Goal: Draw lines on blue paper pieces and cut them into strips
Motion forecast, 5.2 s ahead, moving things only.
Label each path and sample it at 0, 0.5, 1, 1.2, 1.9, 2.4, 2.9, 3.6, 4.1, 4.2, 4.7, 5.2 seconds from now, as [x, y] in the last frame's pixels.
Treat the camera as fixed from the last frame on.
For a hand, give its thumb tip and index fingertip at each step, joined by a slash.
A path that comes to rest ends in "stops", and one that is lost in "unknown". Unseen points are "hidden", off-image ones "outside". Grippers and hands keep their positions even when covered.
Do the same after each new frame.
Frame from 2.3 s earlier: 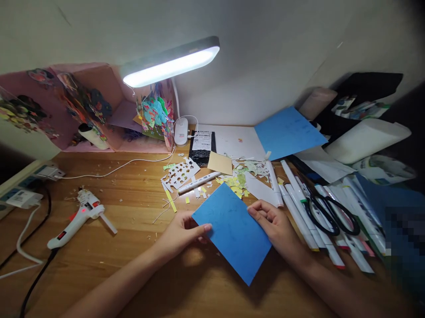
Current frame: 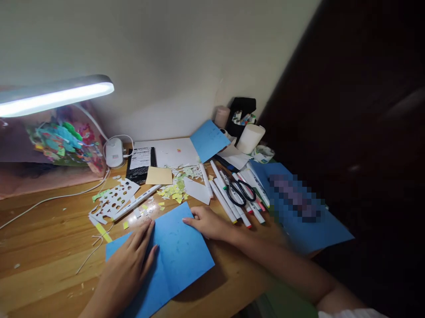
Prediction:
blue paper piece: [183, 247] [182, 250] [181, 249] [180, 252] [184, 244] [193, 248] [205, 217] [153, 240] [171, 265] [171, 266] [170, 266] [169, 274]
blue paper piece: hidden hidden hidden hidden hidden [146, 265] [137, 262] [134, 251] stops
left hand: [157, 246]/[157, 222] [158, 248]/[158, 220] [156, 248]/[156, 221] [158, 248]/[158, 220] [158, 252]/[155, 223] [158, 253]/[155, 224] [155, 246]/[166, 227] [143, 236]/[144, 255] [163, 251]/[167, 265] [164, 252]/[169, 263] [164, 254]/[168, 265] [165, 259]/[166, 272]
right hand: [183, 220]/[190, 225] [185, 224]/[199, 229] [186, 227]/[200, 232] [187, 227]/[198, 233] [185, 219]/[191, 227] [194, 237]/[204, 241] [212, 214]/[212, 209] [175, 264]/[154, 239] [175, 235]/[181, 236] [176, 236]/[182, 237] [174, 238]/[184, 238] [176, 232]/[182, 245]

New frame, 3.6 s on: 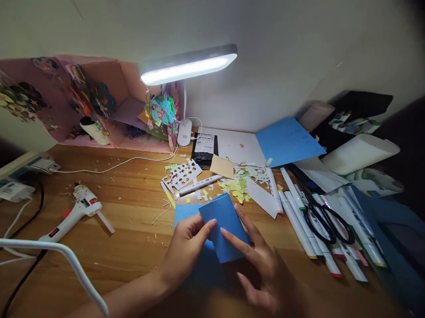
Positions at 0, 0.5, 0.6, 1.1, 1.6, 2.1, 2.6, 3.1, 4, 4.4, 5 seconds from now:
blue paper piece: [224, 228] [240, 263] [240, 264] [240, 264] [240, 272] [239, 272] [239, 264] [237, 260] [237, 245] [235, 237] [234, 233]
left hand: [220, 221]/[215, 238] [238, 246]/[233, 259] [239, 248]/[235, 258] [240, 251]/[235, 260] [242, 256]/[237, 268] [240, 255]/[230, 264] [240, 250]/[232, 262] [235, 251]/[221, 265] [238, 246]/[225, 263] [241, 248]/[234, 261] [238, 243]/[234, 257]
right hand: [241, 263]/[228, 228] [245, 234]/[248, 237] [246, 235]/[249, 238] [245, 236]/[251, 241] [248, 232]/[250, 247] [243, 234]/[247, 251] [245, 233]/[258, 254] [244, 233]/[253, 252] [241, 237]/[258, 259] [243, 238]/[251, 261] [239, 241]/[249, 271]

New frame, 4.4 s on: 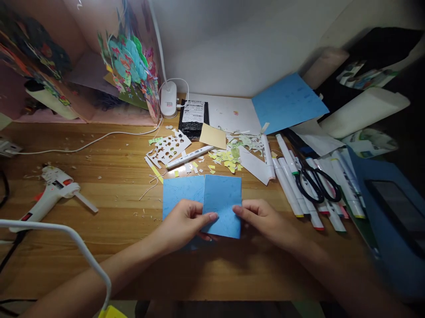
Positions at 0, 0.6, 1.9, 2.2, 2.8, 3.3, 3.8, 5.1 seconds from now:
blue paper piece: [222, 206] [222, 202] [216, 217] [216, 221] [227, 260] [227, 273] [219, 268] [244, 236]
left hand: [227, 216]/[221, 228] [225, 211]/[221, 224] [216, 199]/[215, 203] [216, 212]/[206, 216] [224, 233]/[222, 244] [224, 246]/[220, 256] [218, 241]/[213, 251] [220, 215]/[209, 225]
right hand: [231, 205]/[238, 225] [227, 209]/[236, 234] [230, 225]/[259, 239] [229, 218]/[240, 234] [226, 237]/[234, 248] [228, 244]/[245, 252] [246, 217]/[260, 225] [250, 206]/[260, 225]

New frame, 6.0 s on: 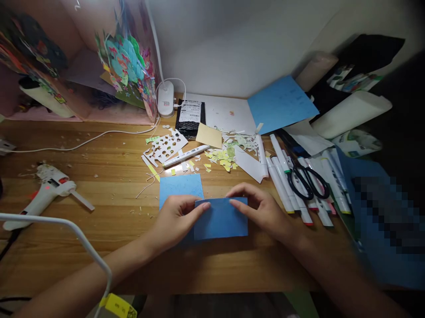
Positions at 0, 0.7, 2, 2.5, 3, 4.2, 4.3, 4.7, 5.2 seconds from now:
blue paper piece: [221, 218] [218, 222] [233, 178] stops
blue paper piece: [181, 191] [181, 191] [200, 220] [215, 225] [220, 211] [222, 244] [222, 244] [232, 227] [227, 221]
left hand: [212, 206]/[199, 224] [210, 205]/[206, 218] [192, 185]/[188, 191] [217, 214]/[223, 223] [225, 218]/[228, 210] [218, 215]/[214, 237] [217, 215]/[215, 236] [229, 229]/[229, 240] [222, 223]/[213, 240]
right hand: [230, 203]/[228, 203] [234, 205]/[239, 210] [235, 214]/[219, 208] [225, 211]/[234, 209] [229, 199]/[236, 182] [224, 224]/[236, 231] [224, 223]/[238, 231] [233, 205]/[247, 214] [242, 190]/[248, 212]

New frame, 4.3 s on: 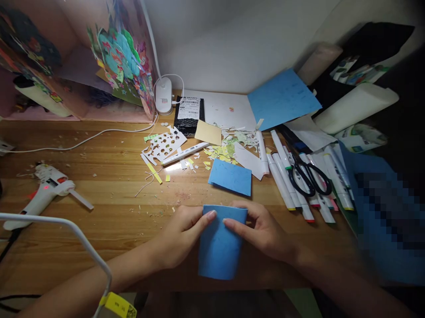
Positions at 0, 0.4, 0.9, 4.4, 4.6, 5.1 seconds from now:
blue paper piece: [221, 242] [231, 225] [226, 219] [229, 213] [229, 214] [223, 213]
left hand: [216, 213]/[214, 234] [228, 227]/[228, 238] [221, 221]/[212, 238] [221, 250]/[227, 243] [223, 198]/[218, 190] [220, 205]/[217, 223]
right hand: [223, 221]/[238, 229] [232, 202]/[247, 212] [241, 188]/[248, 210] [235, 196]/[244, 211] [234, 199]/[239, 210] [229, 201]/[232, 220]

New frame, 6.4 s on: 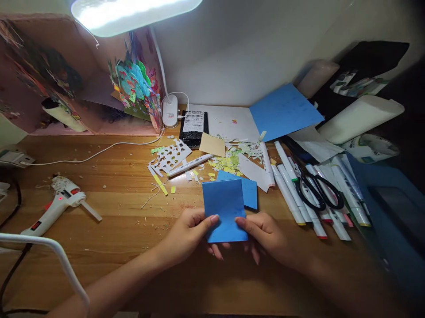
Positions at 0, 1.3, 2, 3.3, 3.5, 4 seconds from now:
blue paper piece: [224, 211] [225, 211] [230, 255] [220, 231] [226, 246] [230, 252]
left hand: [224, 216]/[224, 232] [211, 206]/[215, 229] [225, 236]/[220, 247] [212, 218]/[208, 231] [219, 224]/[217, 233] [222, 227]/[214, 239]
right hand: [235, 219]/[239, 248] [236, 221]/[259, 249] [231, 238]/[231, 245] [251, 199]/[253, 204] [236, 221]/[231, 222] [236, 225]/[230, 231]

